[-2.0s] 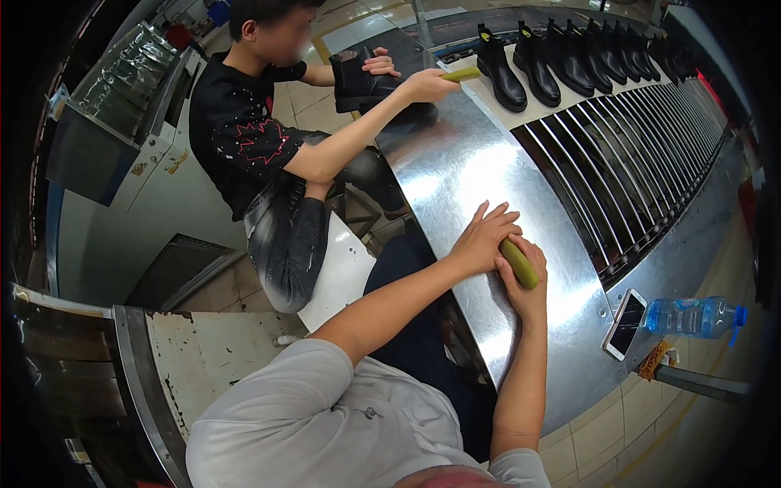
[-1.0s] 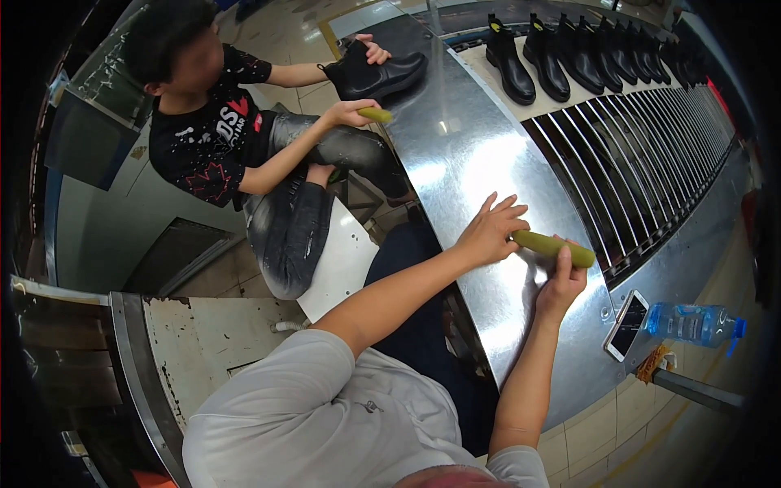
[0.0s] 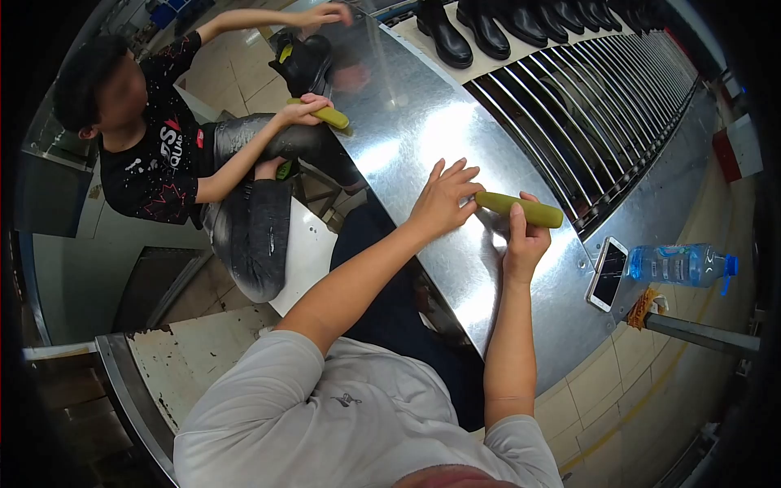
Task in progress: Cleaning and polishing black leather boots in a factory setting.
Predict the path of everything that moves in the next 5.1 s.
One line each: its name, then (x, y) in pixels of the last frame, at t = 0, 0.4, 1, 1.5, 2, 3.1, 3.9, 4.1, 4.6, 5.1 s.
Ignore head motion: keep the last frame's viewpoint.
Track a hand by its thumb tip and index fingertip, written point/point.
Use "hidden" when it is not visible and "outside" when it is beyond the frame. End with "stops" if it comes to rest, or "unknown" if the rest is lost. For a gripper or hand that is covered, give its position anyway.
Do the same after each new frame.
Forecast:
olive-green polishing stick: (519, 209) (540, 212) (541, 222) (541, 223) (543, 230) (540, 218) (538, 212) (553, 229) (547, 216) (549, 217)
black leather ankle boot: (444, 34) (444, 34) (444, 34) (444, 34) (368, 31) (428, 149) (428, 208) (433, 217) (428, 213) (421, 221)
left hand: (475, 204)/(481, 193) (479, 200)/(482, 193) (463, 172)/(466, 176) (395, 111)/(384, 102) (417, 54)/(368, 42) (365, 166)/(385, 124) (385, 170)/(437, 199) (419, 180)/(463, 210) (409, 176)/(458, 197) (403, 187)/(450, 206)
right hand: (515, 209)/(520, 197) (544, 204)/(545, 198) (540, 200)/(542, 192) (540, 202)/(541, 195) (542, 213)/(543, 208) (540, 197)/(542, 190) (534, 190)/(536, 186) (554, 207)/(555, 201) (548, 195)/(550, 189) (549, 196)/(550, 190)

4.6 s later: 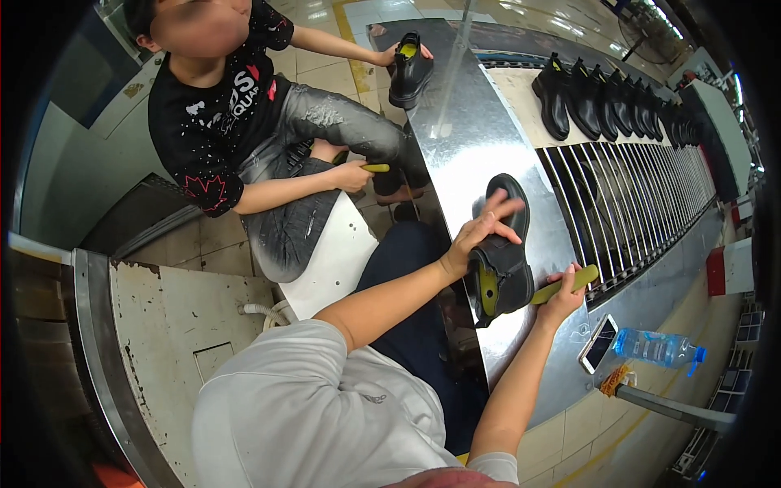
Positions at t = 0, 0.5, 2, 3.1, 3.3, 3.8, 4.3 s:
olive-green polishing stick: (565, 284) (566, 286) (578, 222) (581, 262) (570, 306) (564, 354) (550, 362)
black leather ankle boot: (502, 254) (501, 256) (517, 270) (528, 290) (524, 294) (544, 302) (542, 319)
left hand: (487, 216)/(515, 248) (483, 224)/(510, 253) (496, 253)/(506, 305) (491, 250)/(499, 296) (484, 241)/(499, 291) (491, 240)/(507, 287) (478, 249)/(498, 278)
right hand: (572, 268)/(573, 263) (573, 269)/(573, 264) (594, 202)/(579, 205) (600, 237)/(583, 243) (591, 287)/(571, 292) (584, 348)/(564, 345) (570, 345)/(563, 332)

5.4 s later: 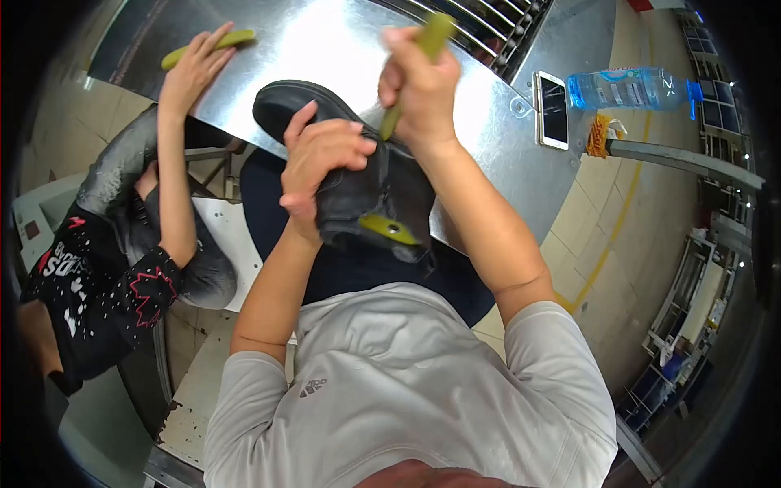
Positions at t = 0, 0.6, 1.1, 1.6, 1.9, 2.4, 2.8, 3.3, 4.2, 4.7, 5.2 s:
olive-green polishing stick: (415, 73) (502, 154) (415, 125) (289, 130) (422, 116) (404, 116) (357, 73) (426, 41) (485, 202) (476, 178) (482, 151)
black leather ankle boot: (356, 173) (313, 200) (313, 228) (322, 238) (317, 223) (305, 219) (315, 204) (349, 145) (372, 141) (366, 117) (364, 117)
left hand: (286, 205)/(360, 161) (311, 218)/(283, 187) (309, 252)/(294, 208) (312, 246)/(305, 213) (320, 254)/(310, 193) (311, 248)/(297, 200) (310, 208)/(284, 169) (350, 126)/(336, 115) (362, 112)/(346, 100) (338, 90)/(335, 82) (343, 101)/(341, 95)
right hand: (397, 37)/(401, 44) (515, 118)/(502, 103) (407, 83)/(385, 84) (258, 143)/(266, 139) (411, 74)/(395, 95) (376, 97)/(370, 108) (317, 63)/(314, 78) (398, 21)/(392, 48) (470, 196)/(444, 209) (477, 142)/(474, 128) (473, 107)/(472, 109)

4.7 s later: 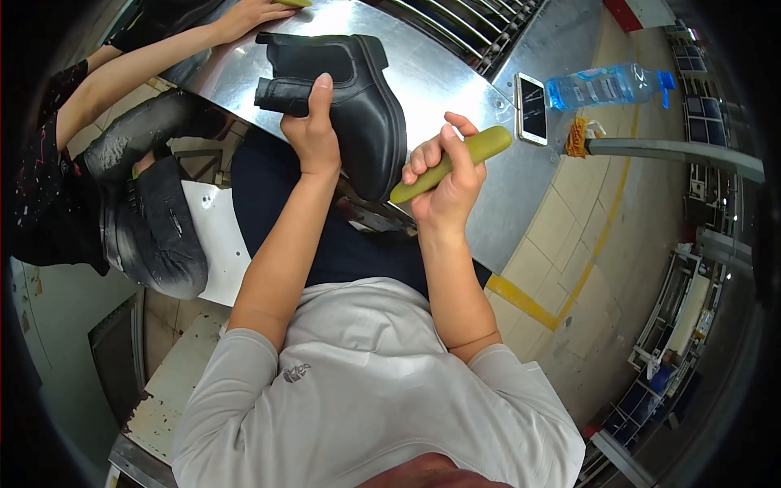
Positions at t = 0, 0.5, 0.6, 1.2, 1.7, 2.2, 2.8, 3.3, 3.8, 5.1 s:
olive-green polishing stick: (451, 165) (457, 133) (452, 120) (376, 2) (419, 33) (468, 162) (442, 134) (437, 77) (487, 165) (447, 94)
black leather ankle boot: (349, 107) (346, 105) (346, 104) (345, 101) (353, 100) (340, 106) (340, 95) (340, 91) (344, 85) (339, 112)
left hand: (324, 80)/(323, 75) (328, 90)/(327, 86) (329, 93)/(330, 89) (342, 98)/(343, 99) (336, 85)/(335, 85) (346, 72)/(268, 62) (383, 137)/(402, 123) (393, 141)/(412, 120) (326, 96)/(279, 62) (335, 165)/(317, 131)
right hand: (452, 128)/(450, 118) (447, 92)/(448, 96) (442, 81)/(443, 88) outside (384, 24)/(384, 32) (463, 136)/(453, 122) (446, 99)/(438, 106) (426, 54)/(420, 60) (510, 140)/(489, 124) (453, 64)/(436, 80)

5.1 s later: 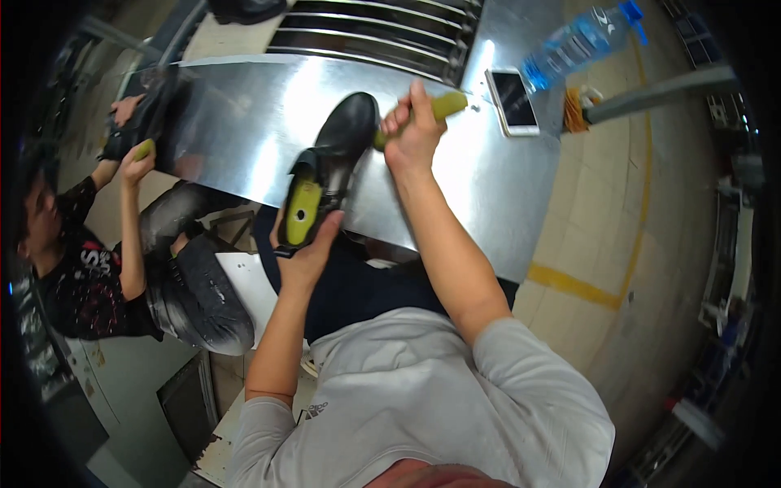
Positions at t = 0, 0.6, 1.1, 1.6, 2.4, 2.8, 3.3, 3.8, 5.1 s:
olive-green polishing stick: (421, 118) (414, 94) (409, 84) (392, 100) (409, 101) (415, 121) (423, 109) (425, 109) (413, 128)
black leather ankle boot: (327, 168) (285, 257) outside hidden hidden hidden hidden hidden hidden
left hand: (338, 216)/(314, 190) (273, 279)/(262, 264) outside outside (391, 125)/(387, 96) (393, 120)/(389, 103) (384, 115)/(392, 99) (384, 113)/(392, 100) (390, 114)/(388, 102)
right hand: (416, 87)/(407, 108) (406, 68)/(400, 78) (396, 62)/(393, 69) (386, 80)/(383, 83) (393, 97)/(390, 93) (373, 123)/(372, 90) (382, 113)/(383, 88) (384, 112)/(386, 88) (366, 130)/(366, 92)

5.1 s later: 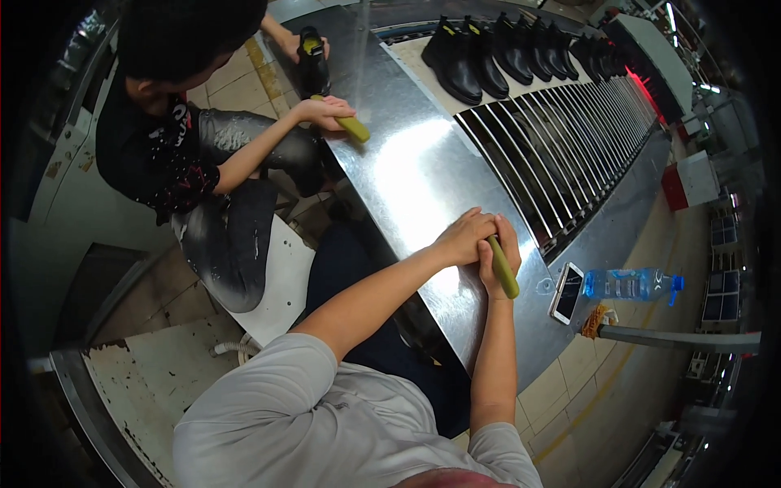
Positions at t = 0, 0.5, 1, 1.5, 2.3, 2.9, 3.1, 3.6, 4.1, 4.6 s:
olive-green polishing stick: (502, 265) (499, 265) (508, 265) (509, 260) (507, 182) (481, 179) (478, 183) (482, 186) (478, 185) (474, 184)
black leather ankle boot: (453, 66) (453, 66) (453, 66) (453, 66) (453, 66) (453, 66) (453, 66) (453, 66) (457, 85) (458, 78)
left hand: (492, 242)/(496, 232) (490, 241)/(491, 237) (491, 245)/(499, 232) (494, 238)/(500, 229) (489, 215)/(478, 182) (461, 185)/(442, 155) (460, 120)/(439, 93) (472, 85)/(429, 56) (454, 70)/(425, 43) (451, 53)/(419, 41)
right hand: (477, 243)/(497, 219) (478, 241)/(494, 222) (483, 240)/(502, 218) (486, 245)/(510, 221) (487, 173)/(487, 171) (462, 173)/(462, 169) (458, 177)/(458, 173) stops

